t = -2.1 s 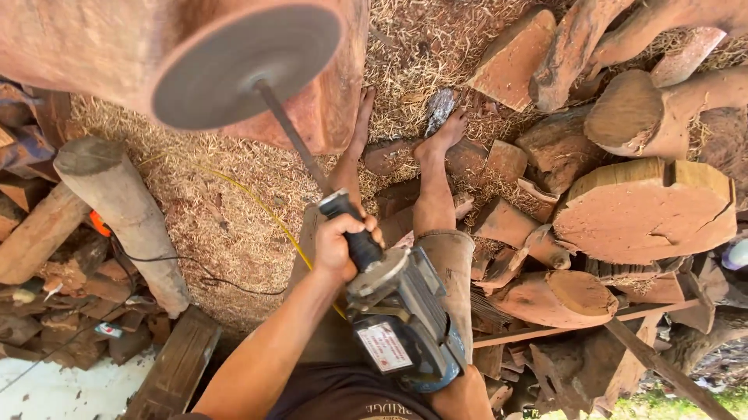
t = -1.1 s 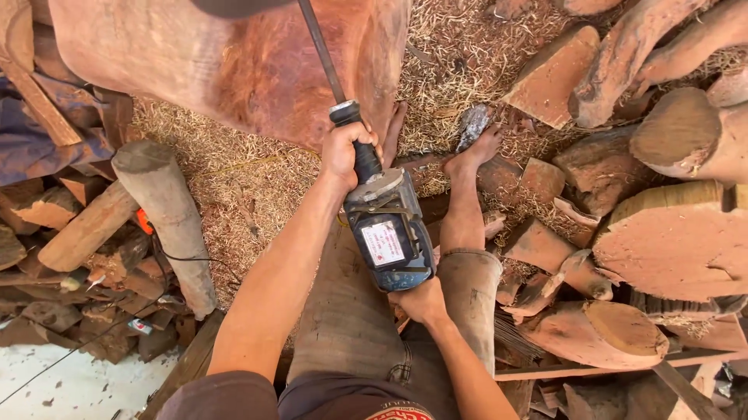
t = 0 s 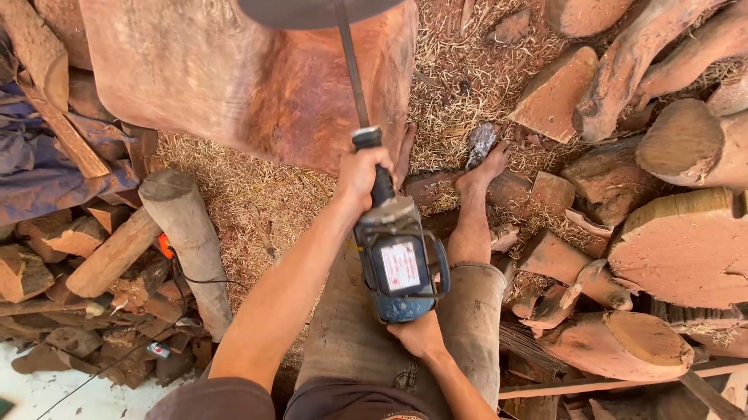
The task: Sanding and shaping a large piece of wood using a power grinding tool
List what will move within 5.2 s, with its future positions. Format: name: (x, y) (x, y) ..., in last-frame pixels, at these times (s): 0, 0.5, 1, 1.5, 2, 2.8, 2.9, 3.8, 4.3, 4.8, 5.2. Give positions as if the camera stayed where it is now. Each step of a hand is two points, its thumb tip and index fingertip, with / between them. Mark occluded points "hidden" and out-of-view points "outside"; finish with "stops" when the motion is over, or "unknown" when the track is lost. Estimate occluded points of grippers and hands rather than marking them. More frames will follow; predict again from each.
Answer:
blue long-shaft disc sander: (393, 236) (369, 235) (371, 237) (372, 262) (367, 274) (357, 288) (361, 263) (339, 281) (319, 300) (311, 312) (302, 337)
left hand: (391, 168)/(389, 161) (360, 166)/(356, 153) (358, 175)/(353, 162) (354, 205)/(352, 191) (348, 222)/(345, 209) (349, 227)/(351, 219) (352, 200)/(352, 195) (349, 231)/(352, 225) (336, 261)/(340, 252) (327, 279)/(332, 269) (310, 292)/(318, 283)
right hand: (387, 324)/(394, 316) (377, 323)/(385, 312) (382, 319)/(391, 311) (384, 335)/(394, 330) (382, 350)/(395, 347) (369, 368)/(386, 348) (370, 343)/(399, 305) (326, 353)/(336, 365) (299, 355)/(299, 363) (292, 360)/(297, 352) (286, 376)/(316, 362)

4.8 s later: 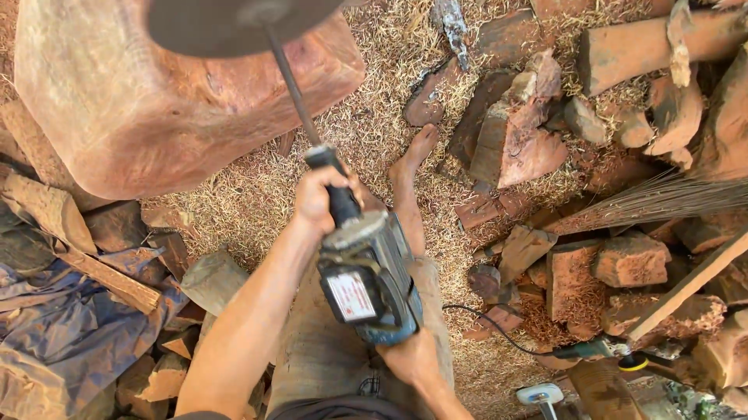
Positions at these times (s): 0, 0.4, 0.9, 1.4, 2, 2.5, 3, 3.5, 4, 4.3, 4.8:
blue long-shaft disc sander: (361, 253) (358, 274) (371, 256) (377, 180) (433, 192) (430, 186) (396, 127) (405, 148) (456, 158) (490, 164) (426, 180)
left hand: (343, 184)/(345, 174) (336, 214)/(341, 203) (327, 201)/(331, 188) (323, 118)/(325, 109) (364, 145)/(363, 134) (374, 118)/(371, 109) (337, 73)/(334, 60) (351, 107)/(344, 94) (388, 140)/(379, 123) (412, 143)/(407, 123) (352, 162)/(350, 147)
right hand: (383, 340)/(385, 327) (368, 334)/(394, 293) (418, 336)/(436, 327) (448, 261)/(460, 257) (531, 248)/(535, 250) (488, 265)/(497, 241) (457, 201)/(470, 191) (464, 198)/(475, 191) (549, 199)/(557, 184) (594, 211)/(620, 193) (526, 216)/(535, 205)

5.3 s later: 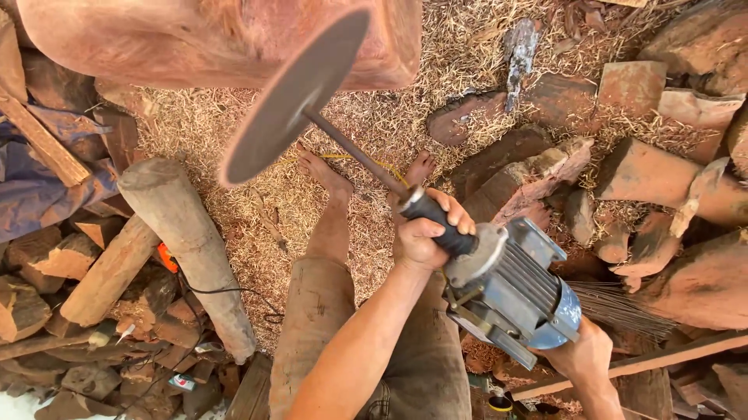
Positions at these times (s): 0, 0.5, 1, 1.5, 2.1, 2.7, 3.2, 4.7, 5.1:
blue long-shaft disc sander: (491, 271) (428, 237) (419, 161) (404, 175) (335, 228) (112, 137) (68, 202) (13, 197) outside
left hand: (440, 231)/(446, 211) (375, 209)/(380, 183) (384, 97)/(389, 74) (368, 120)/(372, 96) (346, 124)/(335, 124) (193, 32)/(186, 33) (132, 124)/(157, 117) (84, 159)/(110, 154) (62, 174)/(89, 166)
right hand: (527, 340)/(563, 334) (477, 297)/(492, 290) (452, 235)/(464, 231) (444, 241)/(450, 239) (327, 349)/(342, 324) outside/(19, 288) outside/(1, 348) outside outside

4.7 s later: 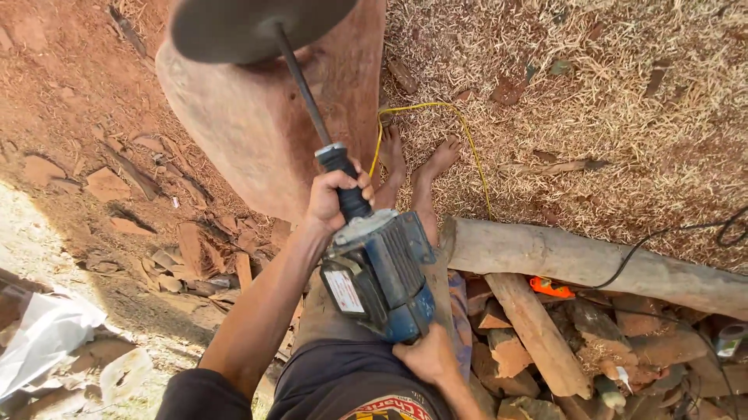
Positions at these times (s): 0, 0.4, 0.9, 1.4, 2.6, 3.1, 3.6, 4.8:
blue long-shaft disc sander: (372, 251) (369, 271) (282, 235) (332, 289) (239, 287) (140, 232) (148, 219) (139, 288)
left hand: (352, 186)/(356, 173) (354, 201)/(358, 187) (270, 164)/(270, 151) (328, 224)/(330, 210) (224, 234)/(228, 232) (172, 166)/(175, 167) (196, 166)/(196, 166) (167, 250)/(178, 241)
right hand: (398, 347)/(417, 351) (390, 369)/(405, 373) (307, 347)/(324, 353) (339, 390)/(349, 380) (259, 362)/(279, 350) (106, 337)/(139, 329) (83, 315)/(133, 306) (93, 362)/(117, 363)

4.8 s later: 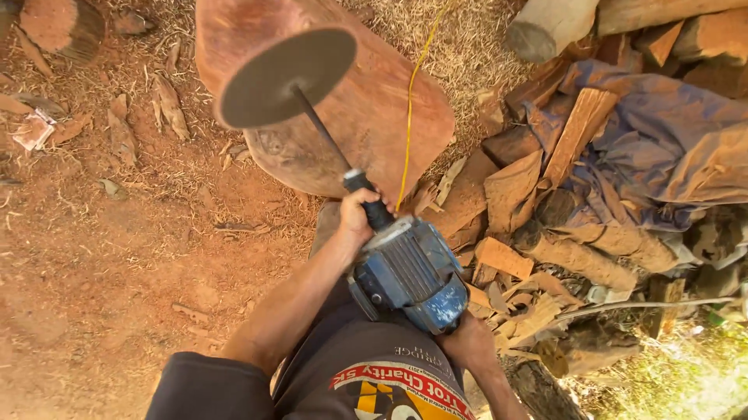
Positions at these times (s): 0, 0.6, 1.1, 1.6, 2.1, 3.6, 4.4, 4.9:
blue long-shaft disc sander: (397, 253) (427, 253) (466, 253) (417, 224) (463, 242) (541, 152) (541, 127) (554, 153)
left hand: (378, 199)/(377, 192) (403, 208)/(400, 203) (437, 209)/(435, 205) (382, 184)/(379, 177) (418, 212)/(421, 211) (480, 144)/(477, 143) (486, 99)/(487, 103) (496, 137)/(494, 138)
right hand: (440, 337)/(454, 328) (472, 317)/(482, 306) (510, 314)/(520, 300) (475, 279)/(485, 263) (544, 287)/(551, 266) (650, 160)/(658, 138) (634, 163)/(663, 153) (656, 167)/(656, 148)

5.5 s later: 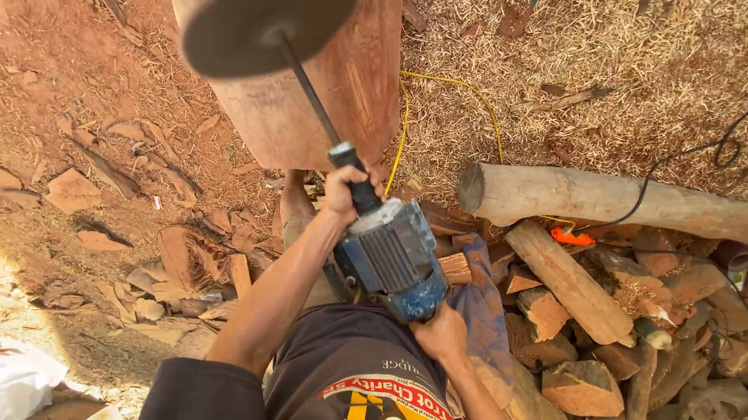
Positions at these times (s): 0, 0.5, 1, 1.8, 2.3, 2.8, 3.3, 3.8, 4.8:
blue long-shaft disc sander: (383, 239) (373, 236) (377, 244) (367, 216) (380, 246) (407, 220) (273, 194) (158, 156) (236, 147)
yellow power cord: (421, 77) (421, 77) (421, 77) (421, 77) (421, 77) (421, 77) (421, 77) (367, 99) (389, 240)
left hand: (364, 179)/(364, 173) (346, 183)/(348, 179) (350, 185)/(349, 180) (331, 156)/(338, 151) (355, 189)/(355, 187) (432, 161)/(420, 155) (346, 132)/(341, 131) (234, 92)/(239, 99) (310, 130)/(305, 125)
right hand: (412, 318)/(428, 314) (421, 318)/(437, 304) (422, 328)/(438, 316) (416, 299)/(431, 294) (431, 325)/(436, 304) (398, 317)/(404, 309) (339, 240)/(347, 234) (244, 181)/(249, 172) (120, 197)/(145, 202)

